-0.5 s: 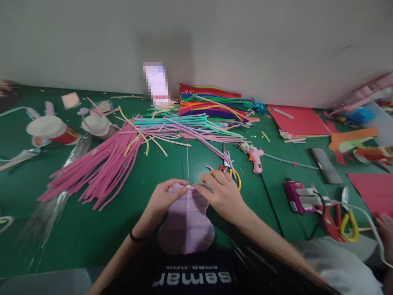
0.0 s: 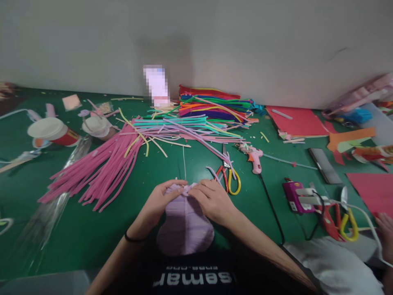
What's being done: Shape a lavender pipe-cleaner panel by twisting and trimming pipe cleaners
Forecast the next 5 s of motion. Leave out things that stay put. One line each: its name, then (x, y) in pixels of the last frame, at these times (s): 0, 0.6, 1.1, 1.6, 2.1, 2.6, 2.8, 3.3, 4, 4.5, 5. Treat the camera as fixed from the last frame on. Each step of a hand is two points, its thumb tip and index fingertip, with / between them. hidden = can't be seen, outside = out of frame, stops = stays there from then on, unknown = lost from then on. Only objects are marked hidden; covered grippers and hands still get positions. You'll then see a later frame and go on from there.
lavender pipe-cleaner panel with wire stem: (185, 221) (185, 221) (185, 220) (186, 219) (185, 220) (186, 221) (186, 220) (186, 221) (188, 222) (185, 225) (175, 162)
left hand: (184, 190)/(186, 185) (185, 189)/(187, 186) (188, 191)/(186, 191) (185, 185)/(183, 186) (178, 191)/(179, 190) (182, 195)/(186, 197) (183, 194)/(186, 196) (187, 193)/(190, 184) (174, 176)/(181, 180) (186, 187)/(182, 194) (175, 138)/(172, 146)
right hand: (194, 197)/(189, 195) (194, 189)/(190, 183) (193, 184)/(194, 188) (195, 179)/(196, 183) (193, 182)/(194, 185) (191, 184)/(191, 189) (192, 187)/(191, 191) (195, 185)/(195, 187) (194, 187)/(194, 192) (189, 192)/(189, 199) (186, 148)/(186, 152)

